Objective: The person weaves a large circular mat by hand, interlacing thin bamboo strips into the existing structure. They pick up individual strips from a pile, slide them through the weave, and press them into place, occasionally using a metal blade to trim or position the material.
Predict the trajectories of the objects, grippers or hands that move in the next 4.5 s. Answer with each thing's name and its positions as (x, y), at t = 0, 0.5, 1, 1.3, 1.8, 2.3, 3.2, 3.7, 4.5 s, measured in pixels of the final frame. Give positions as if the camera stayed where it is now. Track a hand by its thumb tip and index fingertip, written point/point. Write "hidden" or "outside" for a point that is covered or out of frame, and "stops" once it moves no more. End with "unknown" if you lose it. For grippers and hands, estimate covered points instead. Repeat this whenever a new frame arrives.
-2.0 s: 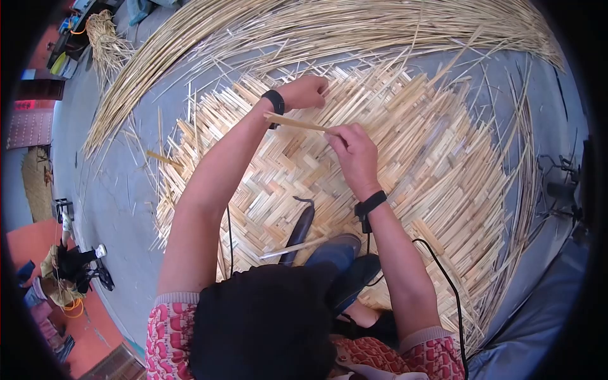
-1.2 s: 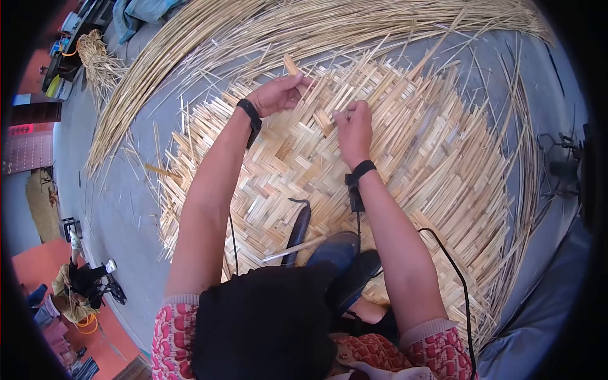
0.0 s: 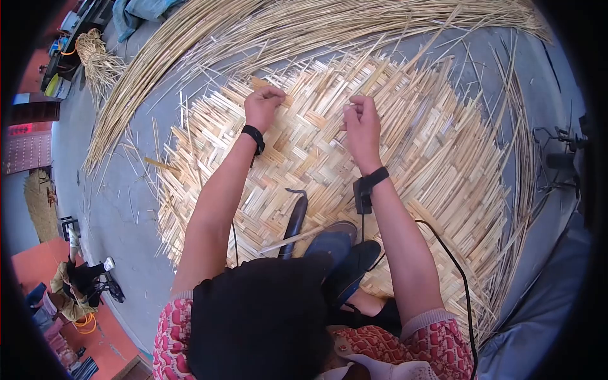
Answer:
short flat bamboo strip: (296, 108) (300, 110) (297, 109) (299, 111) (308, 114) stops
long flat bamboo strip: (445, 235) (445, 235) (445, 235) (445, 235) (461, 249) (464, 268) (456, 304) (464, 293) (491, 293)
left hand: (280, 97)/(282, 94) (266, 91)/(265, 85) (284, 133)/(283, 112) (281, 131)/(283, 111) (379, 185)/(377, 150) (368, 194)/(380, 163) (438, 349)/(438, 340) (488, 297)/(476, 302) (445, 189)/(438, 203)
right hand: (347, 112)/(353, 105) (351, 167)/(354, 142) (346, 172)/(352, 145) (352, 175)/(355, 150) (432, 215)/(435, 216) (469, 278)/(469, 281) (438, 355)/(439, 355) (454, 300)/(445, 293) (459, 192)/(468, 192)

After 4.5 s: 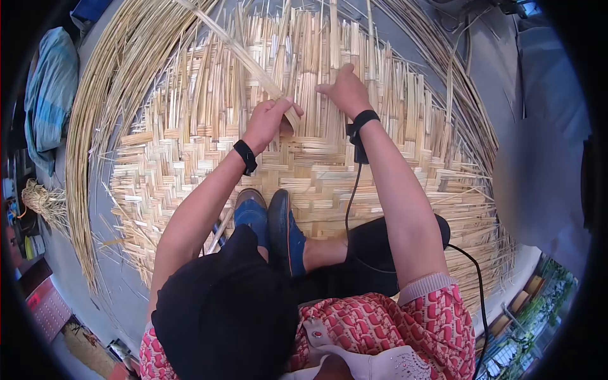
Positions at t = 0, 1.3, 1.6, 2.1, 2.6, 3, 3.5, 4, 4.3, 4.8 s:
long flat bamboo strip: (391, 148) (391, 148) (391, 148) (391, 148) (391, 148) (408, 164) (422, 176) (415, 156) (425, 155) (422, 153)
left hand: (290, 98)/(300, 115) (331, 105)/(326, 103) (329, 109)/(326, 106) (258, 91)/(241, 92) (255, 134)/(234, 118) (245, 159)/(234, 123) (326, 96)/(327, 92) (327, 104)/(324, 100) (334, 101)/(325, 90) (348, 116)/(353, 124)
right hand: (326, 89)/(341, 82) (346, 99)/(344, 95) (349, 94)/(348, 92) (470, 162)/(469, 153) (404, 174)/(406, 160) (354, 133)/(351, 132) (377, 153)/(375, 147) (406, 157)/(408, 150) (430, 158)/(430, 148) (382, 110)/(382, 107)

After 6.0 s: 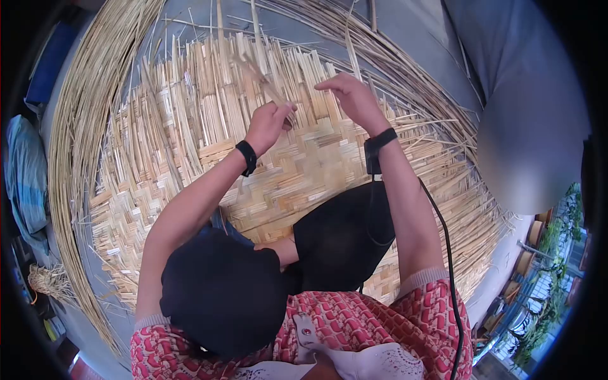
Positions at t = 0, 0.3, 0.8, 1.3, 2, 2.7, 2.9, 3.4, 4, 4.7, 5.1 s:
long flat bamboo strip: (328, 125) (328, 125) (328, 125) (339, 117) (356, 107) (345, 115) hidden hidden hidden hidden hidden
long thin pale bamboo strip: (352, 55) (352, 55) (352, 55) (352, 55) (359, 57) (354, 51) (350, 40) (359, 49) (354, 35) (391, 47) (390, 101)
left hand: (295, 111)/(294, 116) (287, 116)/(297, 123) (298, 103)/(297, 106) (299, 131)/(311, 112) (348, 122)/(347, 118) (334, 141)/(340, 112) (331, 150)/(338, 116) (254, 199)/(264, 190) (247, 189)/(255, 182) (374, 103)/(379, 107) (386, 124)/(389, 124)
right hand: (331, 91)/(318, 87) (318, 93)/(317, 84) (327, 106)/(331, 100) (356, 113)/(352, 108) (367, 82)/(356, 82) (358, 83)/(356, 89) (361, 88)/(368, 79) (394, 114)/(396, 105) (360, 63)/(358, 57) (385, 67)/(377, 64) (435, 118)/(430, 119)

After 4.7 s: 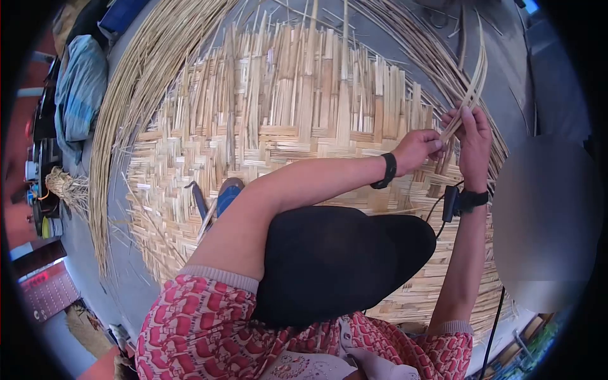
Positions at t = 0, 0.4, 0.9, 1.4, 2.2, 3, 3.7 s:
long thin pale bamboo strip: (472, 93) (455, 147) (349, 126) (186, 116) (317, 88) hidden hidden
left hand: (440, 142)/(444, 148) (445, 167)/(448, 169) (316, 127)/(360, 120) (218, 112)/(222, 105) (291, 75)/(288, 78) (295, 109)/(299, 97) (294, 110)/(292, 102)
right hand: (461, 111)/(455, 106) (491, 179)/(486, 178) (454, 224)/(452, 230) (342, 189)/(346, 187) (328, 147)/(331, 153) (571, 192)/(573, 171) (318, 99)/(319, 91)

